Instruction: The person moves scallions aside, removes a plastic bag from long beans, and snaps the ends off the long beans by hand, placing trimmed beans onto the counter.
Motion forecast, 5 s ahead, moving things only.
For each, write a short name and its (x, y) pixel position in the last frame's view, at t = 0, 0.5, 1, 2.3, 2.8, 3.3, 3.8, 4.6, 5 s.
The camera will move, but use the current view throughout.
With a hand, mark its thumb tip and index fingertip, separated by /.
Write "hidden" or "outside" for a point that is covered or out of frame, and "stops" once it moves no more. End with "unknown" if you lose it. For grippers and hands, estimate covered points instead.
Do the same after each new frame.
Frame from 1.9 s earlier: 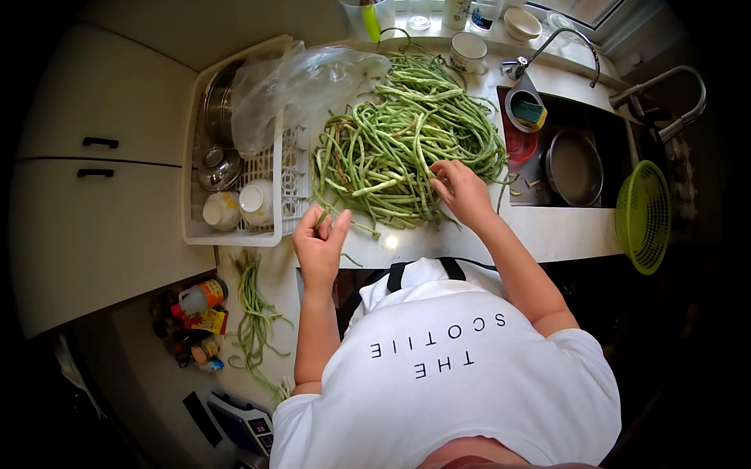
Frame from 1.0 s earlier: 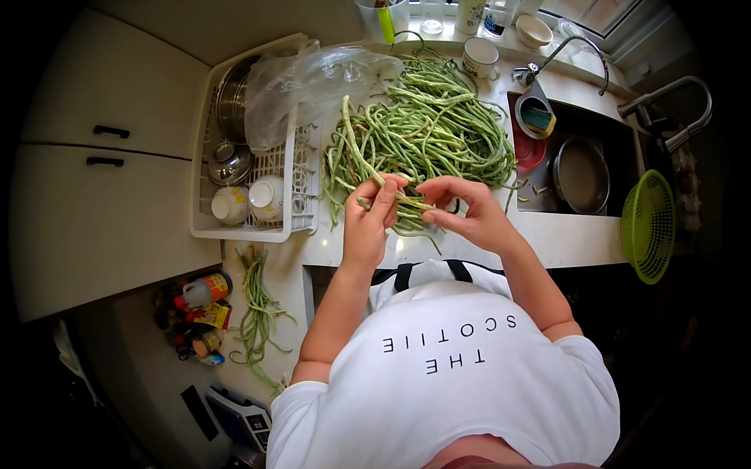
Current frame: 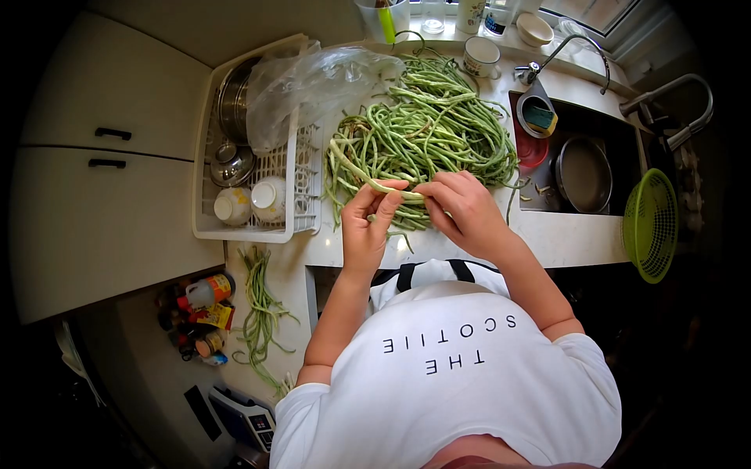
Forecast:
thin green long bean: hidden hidden (380, 213) (371, 237) (325, 217) (294, 253) hidden hidden hidden
thick pale long bean: (390, 190) (419, 193) (401, 184) (395, 199) (315, 186) (250, 217) (224, 290) hidden hidden
pale long bean piece: hidden hidden hidden hidden (383, 189) (381, 190) (355, 192) (405, 174) (382, 197)
left hand: (398, 191)/(404, 185) (420, 201)/(418, 187) (400, 187)/(405, 186) (377, 200)/(389, 192) (288, 189)/(298, 177) (245, 216)/(255, 212) (235, 288)/(225, 287) (249, 261)/(234, 255) (387, 180)/(404, 175)
right hand: (428, 205)/(425, 195) (441, 200)/(439, 192) (491, 164)/(489, 158) (431, 204)/(433, 215) (535, 172)/(541, 158) (418, 205)/(406, 192) (391, 186)/(389, 176) (435, 171)/(418, 177) (411, 207)/(398, 208)

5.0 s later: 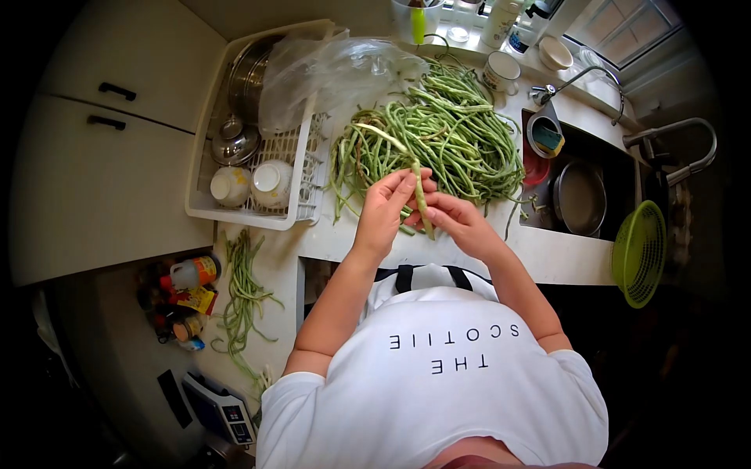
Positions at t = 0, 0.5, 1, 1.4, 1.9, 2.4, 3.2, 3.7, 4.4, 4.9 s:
pale long bean piece: (419, 193) (450, 192) (449, 204) (488, 188) (464, 208) (462, 230) (453, 233) (447, 215) (464, 203) (458, 210)
left hand: (410, 178)/(425, 176) (435, 205)/(432, 199) (435, 211)/(432, 205) (398, 180)/(411, 184) (355, 183)/(364, 181) (250, 262)/(242, 250) (257, 271)/(248, 264) (402, 228)/(406, 219) (438, 217)/(439, 210) (445, 217)/(441, 209)
right hand: (429, 208)/(414, 208) (446, 204)/(437, 186) (440, 208)/(442, 206) (474, 181)/(471, 193) (438, 219)/(443, 214) (485, 179)/(475, 172) (492, 168)/(481, 162) (479, 163)/(473, 161) (473, 206)/(469, 193) (455, 220)/(454, 210)

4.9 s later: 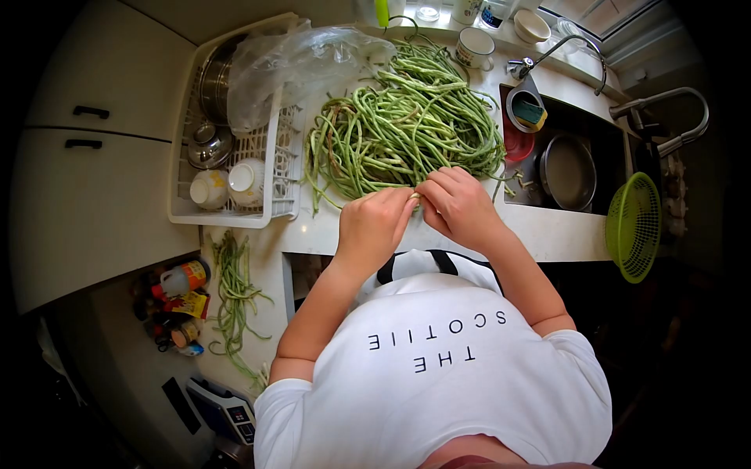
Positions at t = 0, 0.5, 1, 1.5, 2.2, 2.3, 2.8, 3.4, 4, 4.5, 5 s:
pale long bean piece: (415, 195) (421, 184) (368, 196) (409, 194) (409, 190) (426, 199) (424, 191) (401, 185) (432, 197) hidden hidden
left hand: (414, 202)/(410, 194) (416, 191)/(414, 184) (357, 164)/(377, 166) (392, 166)/(394, 161) (396, 182)/(397, 180) (418, 199)/(414, 191) (423, 197)/(417, 196) (394, 187)/(416, 174) (424, 203)/(415, 164) (364, 188)/(359, 171) (367, 197)/(368, 181)
right hand: (427, 204)/(424, 193) (424, 191)/(425, 192) (506, 159)/(502, 155) (425, 195)/(399, 207) (426, 196)/(410, 208) (433, 202)/(423, 206) (426, 197)/(428, 205) (524, 161)/(522, 152) (443, 207)/(438, 183) (513, 185)/(515, 183) (433, 173)/(442, 125)

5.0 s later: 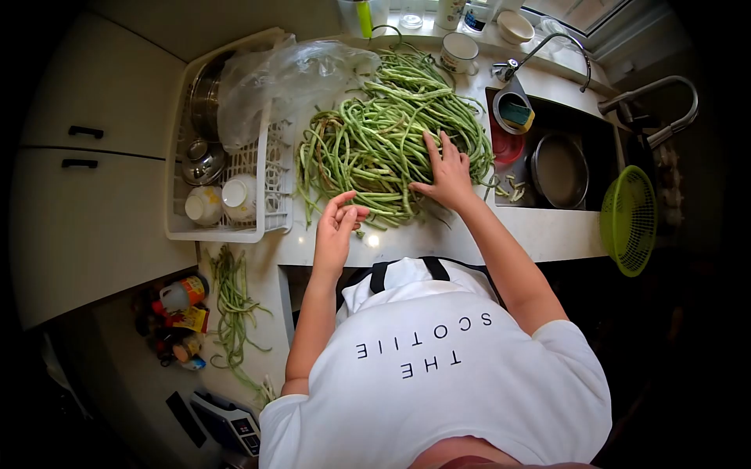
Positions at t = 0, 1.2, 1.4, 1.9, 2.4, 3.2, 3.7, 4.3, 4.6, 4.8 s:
curved green long bean: hidden hidden (412, 166) (435, 170) (437, 179) (420, 175) (355, 162) (344, 183) (359, 181) (337, 182)
left hand: (356, 208)/(356, 192) (359, 210)/(364, 199) (361, 205)/(358, 183) (419, 176)/(421, 167) (427, 186)/(435, 179) (403, 175)/(413, 172) (349, 163)/(362, 148) (294, 152)/(293, 121) (345, 158)/(349, 134) (321, 156)/(321, 132)
right hand: (421, 181)/(427, 132) (419, 175)/(425, 166) (415, 172)/(417, 166) (455, 163)/(456, 168) (478, 153)/(463, 171) (452, 189)/(449, 192) (543, 177)/(544, 173) (392, 211)/(378, 210) (399, 214)/(374, 223) (417, 219)/(390, 219)

